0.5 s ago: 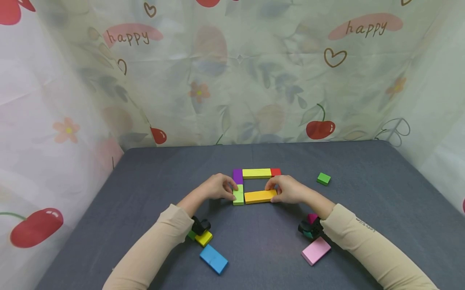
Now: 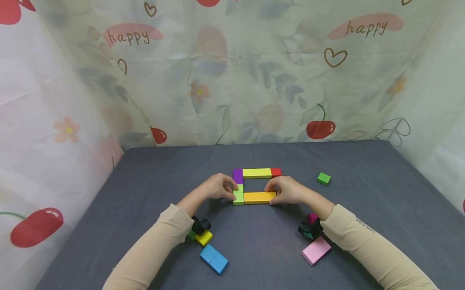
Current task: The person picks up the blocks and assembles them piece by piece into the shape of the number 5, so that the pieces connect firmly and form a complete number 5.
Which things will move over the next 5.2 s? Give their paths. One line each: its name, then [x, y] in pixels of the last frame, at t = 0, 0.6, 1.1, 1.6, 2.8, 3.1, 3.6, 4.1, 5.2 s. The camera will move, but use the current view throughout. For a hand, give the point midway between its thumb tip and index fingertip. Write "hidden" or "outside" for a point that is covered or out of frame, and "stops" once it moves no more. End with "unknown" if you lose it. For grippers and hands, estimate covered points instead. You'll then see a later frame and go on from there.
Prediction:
right hand: [267, 195] [267, 196] [267, 196] [267, 195] [267, 194] [267, 193] [267, 193] [267, 193] [303, 172]

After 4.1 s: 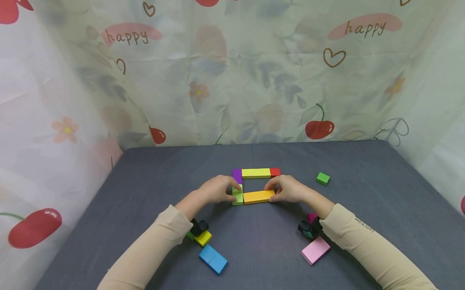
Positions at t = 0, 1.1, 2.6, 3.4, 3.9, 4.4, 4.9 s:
small green block: [323, 178] [323, 178] [322, 177] [306, 176] [292, 185] [285, 191] [283, 193]
right hand: [266, 193] [302, 172] [321, 178] [304, 178] [291, 184] [285, 189] [282, 192]

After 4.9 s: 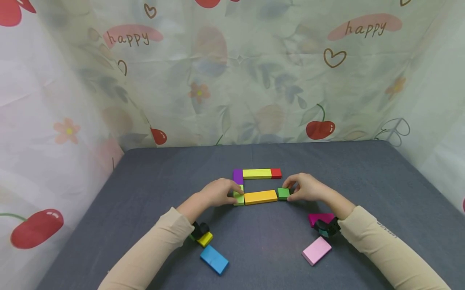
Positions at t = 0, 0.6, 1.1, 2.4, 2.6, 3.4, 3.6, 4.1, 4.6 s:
right hand: [283, 192] [282, 193] [282, 194] [283, 192] [284, 191] [299, 197] [305, 206] [315, 217] [315, 218]

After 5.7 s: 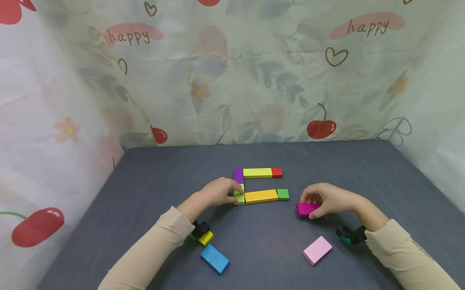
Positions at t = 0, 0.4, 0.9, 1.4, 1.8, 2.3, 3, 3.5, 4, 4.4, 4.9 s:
magenta block: [310, 209] [303, 208] [297, 209] [295, 209] [294, 210] [294, 212] [292, 212] [290, 212] stops
right hand: [302, 208] [296, 207] [291, 207] [288, 206] [288, 207] [288, 208] [293, 211] [291, 210] stops

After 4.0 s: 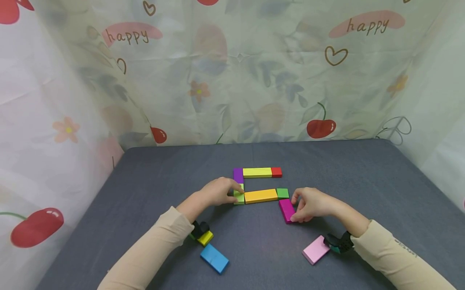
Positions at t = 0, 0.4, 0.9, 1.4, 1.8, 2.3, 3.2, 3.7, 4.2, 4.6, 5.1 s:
light pink block: [317, 250] [317, 250] [317, 250] [317, 250] [317, 250] [317, 250] [317, 250] [317, 250] [316, 249] [315, 249] [308, 241]
right hand: [289, 210] [288, 210] [288, 209] [288, 209] [288, 209] [290, 209] [302, 230] [310, 243] [313, 247] [314, 247] [305, 239]

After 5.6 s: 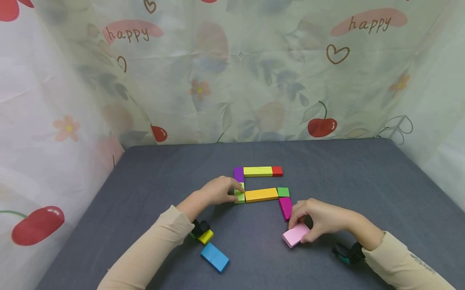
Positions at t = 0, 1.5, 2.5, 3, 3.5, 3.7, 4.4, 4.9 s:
left hand: [241, 196] [241, 196] [241, 195] [241, 196] [242, 195] [242, 194] [232, 212] [220, 246]
right hand: [294, 232] [285, 230] [287, 227] [286, 227] [286, 224] [286, 219] stops

